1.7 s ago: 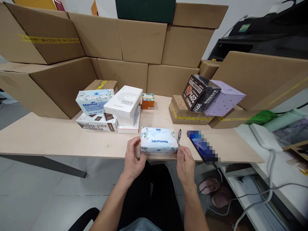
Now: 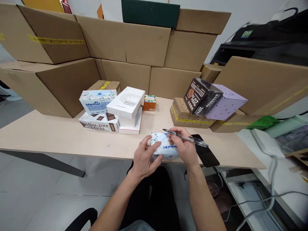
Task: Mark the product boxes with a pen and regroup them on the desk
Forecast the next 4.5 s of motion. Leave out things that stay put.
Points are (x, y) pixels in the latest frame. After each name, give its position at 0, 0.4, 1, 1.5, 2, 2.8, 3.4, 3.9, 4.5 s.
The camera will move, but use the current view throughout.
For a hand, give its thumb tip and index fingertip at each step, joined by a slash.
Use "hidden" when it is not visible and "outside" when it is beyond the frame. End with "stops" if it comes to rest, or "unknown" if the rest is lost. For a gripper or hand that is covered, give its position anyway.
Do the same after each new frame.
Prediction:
white and blue floral tissue pack: (164, 145) (162, 145) (162, 145) (163, 138) stops
black and clear pen: (185, 137) (183, 136) (181, 137) (185, 143) (178, 148) stops
black smartphone: (205, 151) (205, 151) (205, 151) (205, 151) (200, 149) (197, 154) (169, 150) (167, 150) (186, 146)
left hand: (160, 155)/(160, 143) (160, 154)/(161, 143) (162, 156)/(160, 143) (154, 145)/(154, 135) (154, 146)/(153, 134) (175, 172)/(176, 160) (178, 160)/(172, 152) (175, 157)/(169, 150) (169, 162)/(166, 148)
right hand: (174, 134)/(171, 131) (169, 135)/(169, 139) (168, 135)/(168, 139) (185, 139)/(181, 132) (191, 145)/(198, 136) (194, 166)/(211, 154) (168, 163)/(185, 153) (166, 161)/(183, 152) (179, 157)/(201, 147)

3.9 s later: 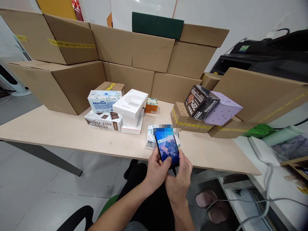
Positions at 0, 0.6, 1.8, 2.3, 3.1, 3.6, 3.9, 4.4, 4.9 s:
white and blue floral tissue pack: (161, 137) (161, 137) (161, 138) (164, 130) (163, 113) (168, 116) stops
black smartphone: (167, 148) (185, 146) (199, 152) stops
small orange printed box: (151, 106) (151, 106) (151, 106) (151, 106) (151, 106) (151, 104) (164, 91) (158, 139) (153, 136)
left hand: (174, 156)/(169, 149) (168, 160)/(166, 147) (147, 139)/(150, 135) (145, 140)/(144, 131) (147, 145)/(150, 137) (149, 147)/(152, 140) (148, 146)/(151, 139) (150, 140)/(149, 133) (151, 145)/(142, 127)
right hand: (165, 160)/(181, 151) (178, 157)/(199, 149) (168, 151)/(174, 132) (167, 139)/(176, 129) (157, 115)/(167, 112) (147, 102)/(155, 101) (162, 96)/(171, 91) (153, 148)/(168, 136) (160, 151)/(169, 138)

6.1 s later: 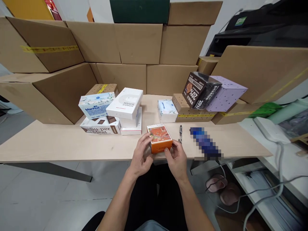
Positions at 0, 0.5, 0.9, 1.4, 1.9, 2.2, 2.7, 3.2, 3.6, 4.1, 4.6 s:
black and clear pen: (180, 133) (180, 133) (180, 133) (180, 133) (179, 135) (200, 131) (176, 130) (178, 128) (177, 128) (190, 133) (177, 128)
small orange printed box: (159, 138) (159, 138) (155, 137) (163, 140) stops
left hand: (151, 154)/(154, 138) (151, 147)/(152, 141) (148, 150)/(150, 144) (151, 150)/(153, 141) (158, 150)/(161, 141) (163, 152)/(166, 144) (165, 149)/(165, 143) stops
right hand: (166, 149)/(168, 140) (165, 149)/(167, 141) (165, 150)/(164, 141) (181, 144)/(176, 137) (181, 139)/(177, 139) (193, 127)/(192, 127) (165, 124)/(165, 128) (165, 125)/(166, 130) (164, 125)/(166, 131) (181, 124)/(179, 124) (177, 135)/(173, 131)

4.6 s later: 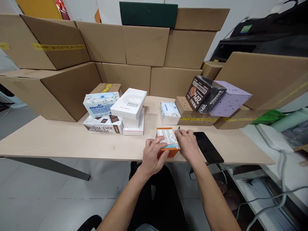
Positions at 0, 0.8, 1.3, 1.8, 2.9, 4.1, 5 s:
black smartphone: (208, 148) (205, 148) (204, 158) (182, 165) (174, 158) (199, 150) (203, 151)
small orange printed box: (167, 142) (168, 143) (168, 144) (163, 143) hidden (167, 143) (173, 102)
left hand: (166, 151)/(167, 145) (166, 151)/(167, 145) (165, 153)/(165, 142) (177, 176)/(177, 160) (178, 164)/(174, 155) (155, 158)/(158, 146) (143, 148)/(147, 141)
right hand: (179, 138)/(175, 134) (201, 152)/(211, 141) (199, 164)/(214, 149) unknown

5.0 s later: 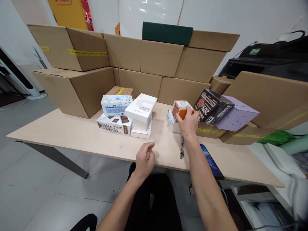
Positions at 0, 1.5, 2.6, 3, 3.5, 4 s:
white power bank box: (141, 108) (161, 147) (161, 146) (159, 144) (160, 146) (159, 161)
left hand: (150, 151)/(154, 144) (143, 140)/(141, 133) (142, 141)/(140, 133) (140, 143)/(136, 134) (137, 149)/(131, 136) (130, 171)/(131, 162)
right hand: (177, 114)/(187, 107) (185, 157)/(184, 150) (181, 157)/(182, 151) (180, 159)/(181, 152) (188, 160)/(184, 150) (183, 175)/(183, 163)

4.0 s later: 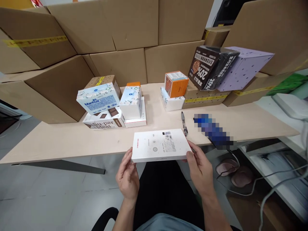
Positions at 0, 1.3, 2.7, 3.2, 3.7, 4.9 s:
black and clear pen: (184, 124) (184, 124) (184, 124) (184, 122) (211, 119) (194, 119)
white power bank box: (160, 145) (158, 136) stops
left hand: (132, 164)/(130, 155) (139, 149)/(123, 138) (139, 153)/(138, 145) (162, 155)/(170, 150) (174, 147)/(175, 137) (176, 141)/(178, 133)
right hand: (188, 153)/(186, 141) (180, 144)/(183, 133) (187, 142)/(185, 135) (186, 126)/(179, 124) (200, 116)/(197, 116) (180, 119)/(179, 123)

